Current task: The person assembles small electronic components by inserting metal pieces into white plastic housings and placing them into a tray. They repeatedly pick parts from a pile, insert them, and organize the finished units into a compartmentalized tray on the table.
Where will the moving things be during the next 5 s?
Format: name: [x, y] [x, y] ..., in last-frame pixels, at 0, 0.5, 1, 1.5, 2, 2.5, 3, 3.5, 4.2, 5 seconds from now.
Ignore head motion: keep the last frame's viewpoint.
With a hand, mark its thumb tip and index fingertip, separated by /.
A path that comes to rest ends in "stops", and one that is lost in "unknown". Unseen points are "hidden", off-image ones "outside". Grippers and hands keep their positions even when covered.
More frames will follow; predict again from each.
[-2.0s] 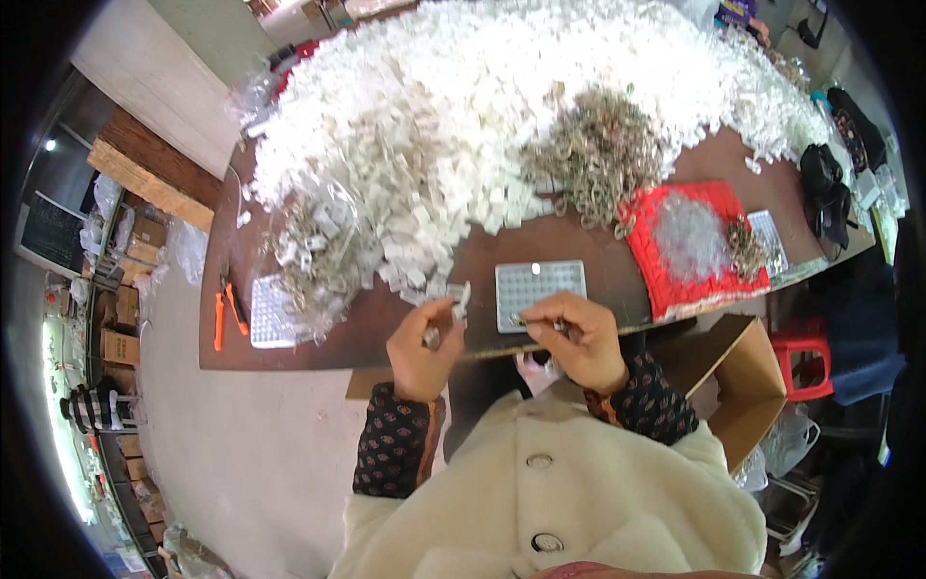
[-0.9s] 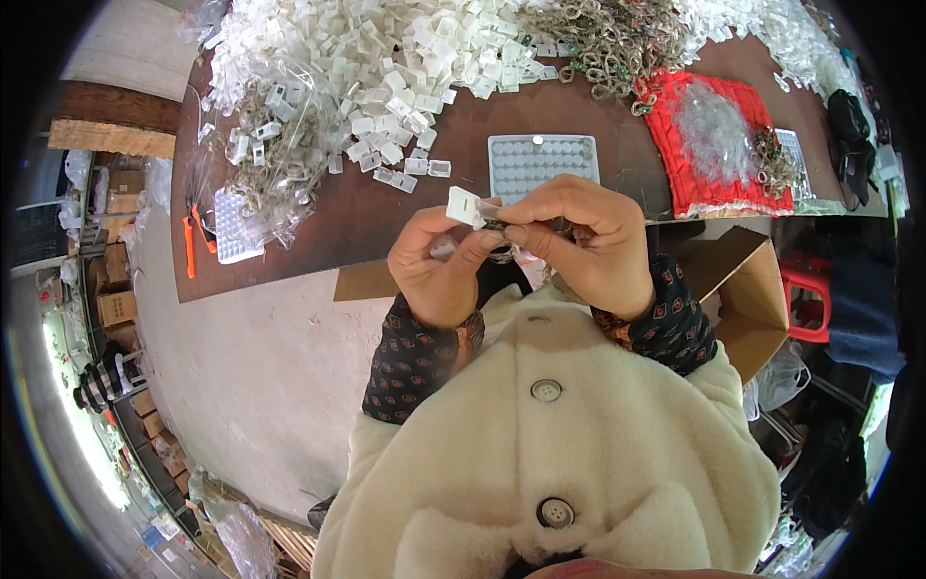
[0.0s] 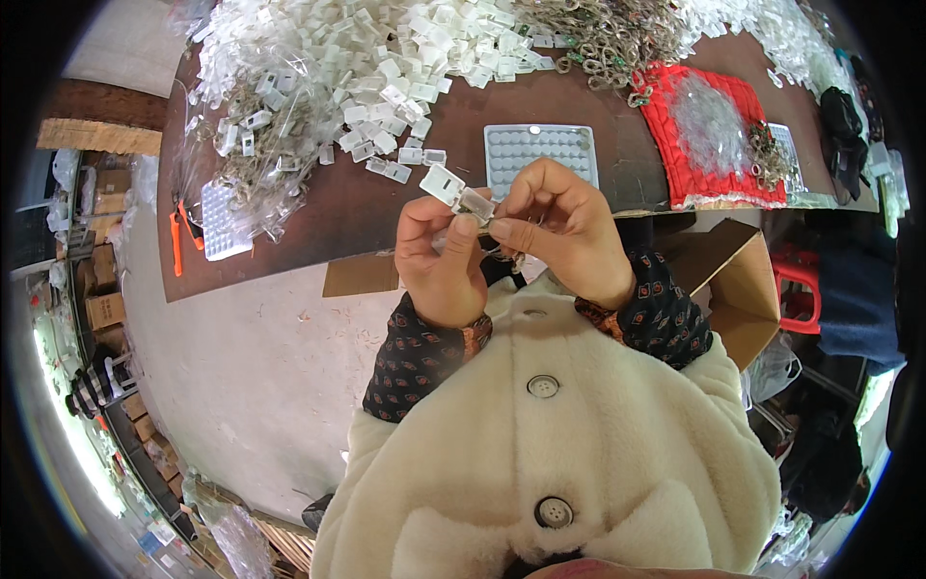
white hinged plastic housing: [454, 193] [472, 184] [486, 180] [495, 175] [484, 171] [488, 178] [486, 179] [484, 180] [485, 212] [556, 211]
coiled LED wire with circuit board: [499, 243] [504, 246] [507, 243] [515, 239] [504, 235] [506, 238] [507, 238] [496, 258] [501, 269] [568, 259]
left hand: [463, 218]/[451, 200] [463, 206]/[465, 194] [474, 202]/[481, 188] [483, 202]/[487, 184] [478, 195]/[489, 186] [478, 198]/[482, 182] [481, 203]/[480, 190] [473, 209]/[485, 197] [451, 212]/[498, 183] [535, 197]/[560, 212]
right hand: [498, 230]/[513, 212] [591, 148]/[589, 136] [592, 137]/[589, 126] [532, 211]/[518, 189] [537, 174]/[522, 146] [537, 161]/[529, 145] [517, 223]/[500, 196] [506, 197]/[497, 169] [505, 227]/[498, 216] [677, 143]/[679, 130]

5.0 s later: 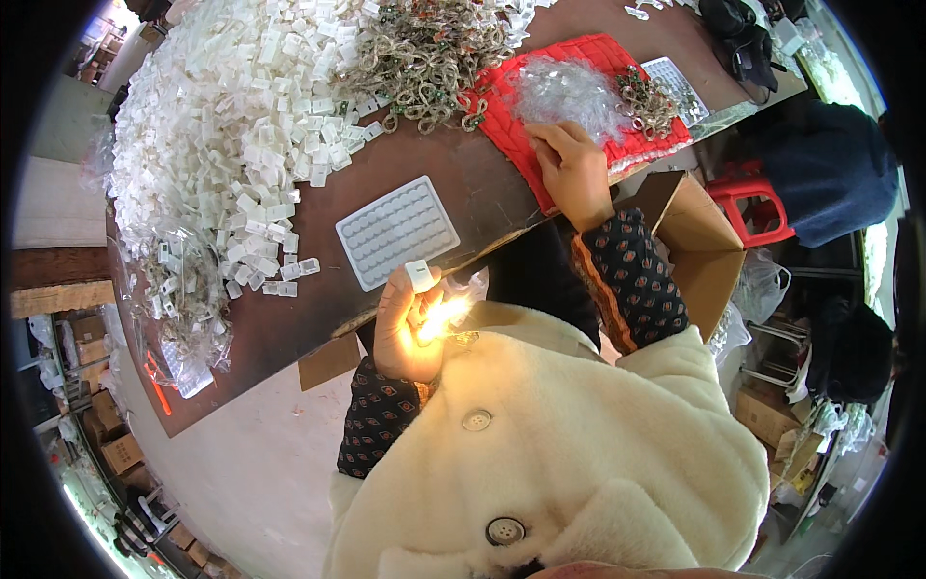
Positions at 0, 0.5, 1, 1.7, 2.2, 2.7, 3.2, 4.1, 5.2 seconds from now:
white hinged plastic housing: [420, 275] [416, 276] [424, 272] [405, 294] [390, 294] hidden hidden hidden hidden
coiled LED wire with circuit board: [447, 314] [442, 318] [440, 319] [418, 334] [397, 333] hidden hidden hidden hidden
single compartmented battery tray: [398, 233] [398, 233] [398, 233] [398, 233] [398, 233] [396, 232] [702, 198] hidden hidden
left hand: [393, 273]/[426, 273] [397, 278]/[416, 273] [404, 277]/[418, 260] [393, 291]/[394, 276] [374, 292]/[372, 281] [131, 321]/[121, 308] [462, 323]/[463, 314] [276, 360]/[267, 352] [188, 360]/[196, 355]
right hand: [532, 143]/[529, 128] [526, 135]/[525, 133] [512, 163]/[502, 155] [425, 288]/[393, 275] [413, 283]/[402, 277] [434, 258]/[424, 250] [696, 248]/[701, 242] [413, 294]/[401, 289] [162, 258]/[170, 236]

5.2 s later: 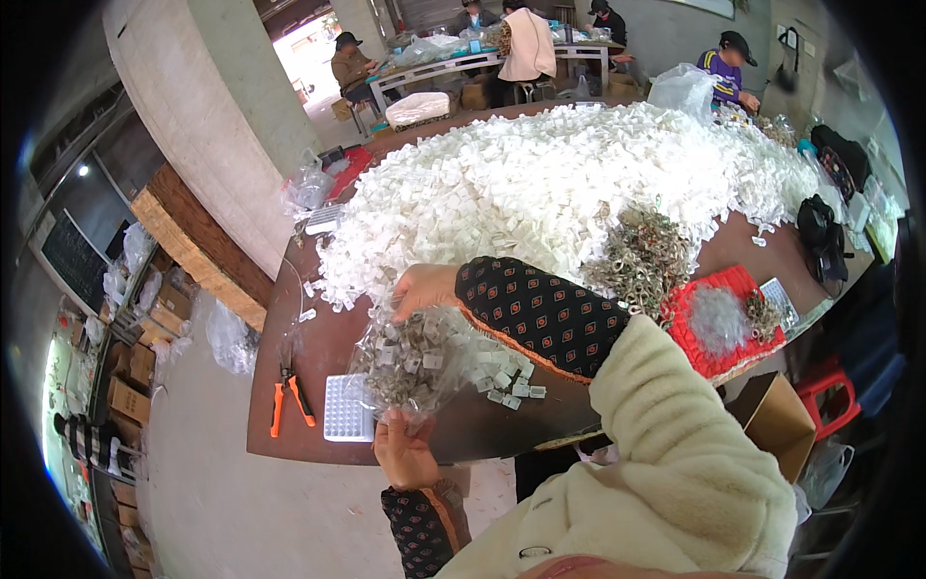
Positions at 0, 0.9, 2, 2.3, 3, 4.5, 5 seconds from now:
clear plastic bag of assembled lights: [411, 359] [394, 367] [623, 357] [623, 356] [622, 356] [571, 498] [548, 492]
left hand: [389, 410]/[396, 411] [387, 416]/[358, 414] [502, 353]/[500, 344] [492, 339]/[493, 332] [530, 393]/[476, 311] [506, 516]/[503, 517] [459, 490]/[459, 497]
right hand: [393, 320]/[399, 309] [353, 269]/[348, 263] [702, 270]/[699, 261] [702, 268]/[699, 257] [723, 265]/[709, 252] [625, 487]/[615, 478] [602, 446]/[592, 466]

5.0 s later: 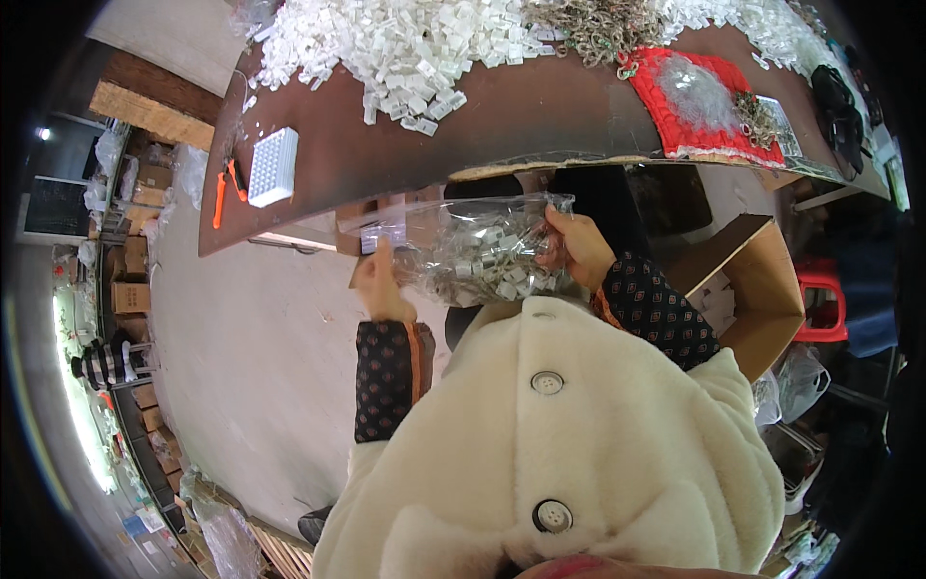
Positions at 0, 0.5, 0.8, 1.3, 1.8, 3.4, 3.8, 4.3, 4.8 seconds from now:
clear plastic bag of assembled lights: [480, 255] [503, 251] [486, 244] [454, 252] [692, 237] hidden hidden hidden hidden
left hand: [378, 246]/[382, 257] [486, 270]/[503, 226] [457, 262]/[461, 210] [395, 280]/[415, 224] [692, 204]/[708, 195] [586, 203]/[595, 191] [614, 208]/[626, 193] [645, 189]/[646, 172] [341, 237]/[332, 237]
right hand: [549, 206]/[536, 231] [563, 193]/[537, 201] [535, 285]/[526, 276] [479, 318]/[476, 263] [674, 308]/[680, 235] [649, 243]/[659, 251] [654, 242]/[662, 242] [663, 222]/[663, 214] [530, 215]/[520, 203]

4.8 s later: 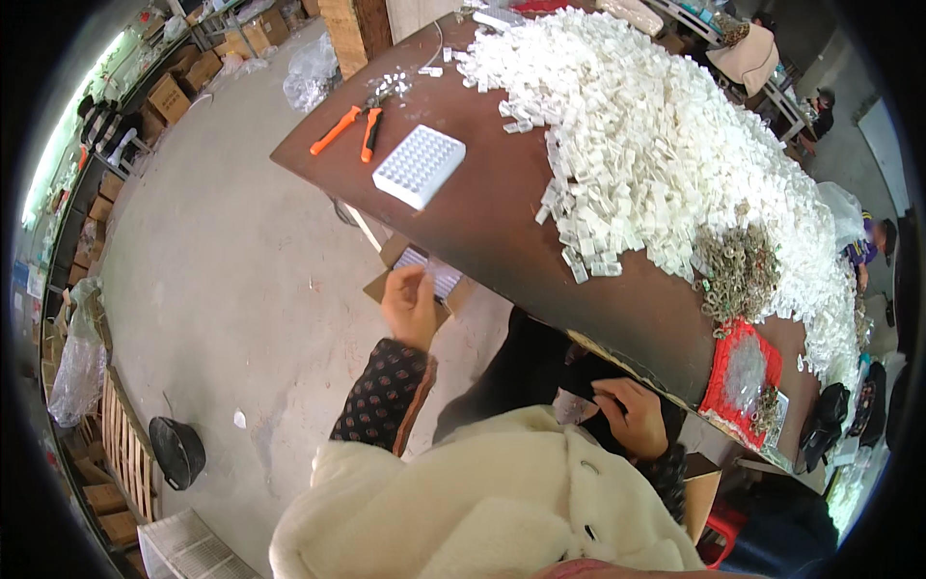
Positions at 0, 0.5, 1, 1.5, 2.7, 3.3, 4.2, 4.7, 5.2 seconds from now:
stack of white battery trays: [418, 165] [418, 165] [418, 165] [418, 165] [418, 165] [418, 165] [418, 172] [407, 185] [387, 213]
left hand: [427, 280]/[419, 272] [375, 213]/[354, 226] [386, 248]/[358, 246] [382, 201]/[341, 217] [464, 277]/[486, 270] [744, 340]/[746, 328] [374, 196]/[380, 200] [374, 200]/[385, 201] [359, 219]/[372, 219]
right hand: [598, 399]/[598, 387] [446, 161]/[468, 133] [474, 148]/[484, 149] [471, 154]/[480, 138] [493, 370]/[484, 358] [704, 449]/[713, 441] [411, 154]/[434, 142] [402, 171]/[421, 159] [379, 196]/[402, 179]

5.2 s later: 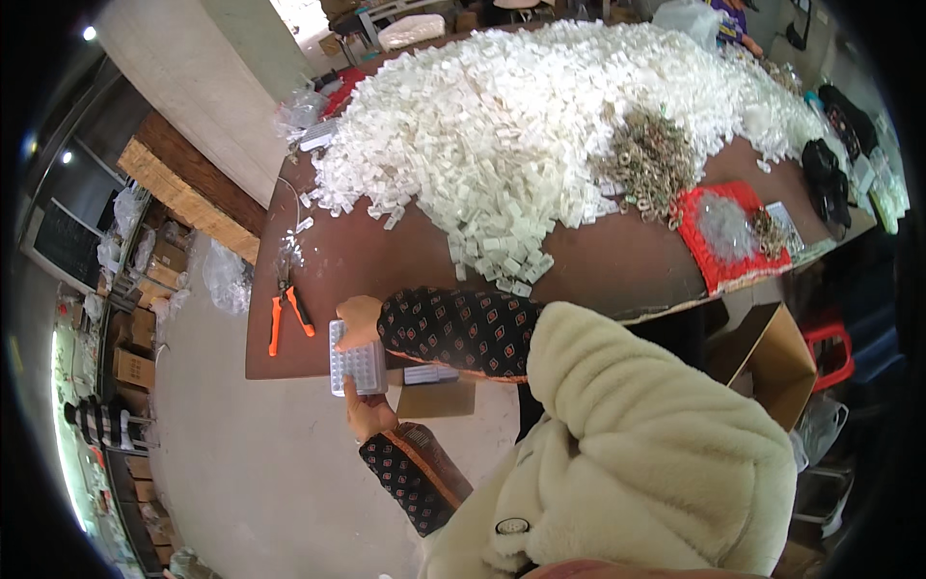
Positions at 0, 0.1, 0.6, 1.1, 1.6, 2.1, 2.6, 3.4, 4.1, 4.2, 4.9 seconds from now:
stack of white battery trays: [357, 358] [358, 367] [387, 396] [485, 361] [617, 351] [629, 276] [635, 277] [634, 278] [633, 261] [632, 271] [636, 263]
left hand: [342, 378]/[352, 368] [341, 386]/[351, 378] [366, 422]/[368, 399] [452, 390]/[449, 367] [585, 367]/[579, 340] [604, 299]/[595, 275] [584, 260]/[600, 270] [585, 273]/[598, 274] [598, 285]/[603, 254] [596, 308]/[603, 277] [610, 286]/[608, 271]
right hand: [342, 350]/[349, 323] [341, 359]/[348, 331] [372, 372]/[385, 323] [564, 293]/[558, 212] [637, 329]/[624, 320] [654, 292]/[651, 259] [657, 298]/[653, 264] [656, 297]/[654, 263] [655, 280]/[654, 248] [658, 298]/[659, 271] [660, 271]/[653, 251]

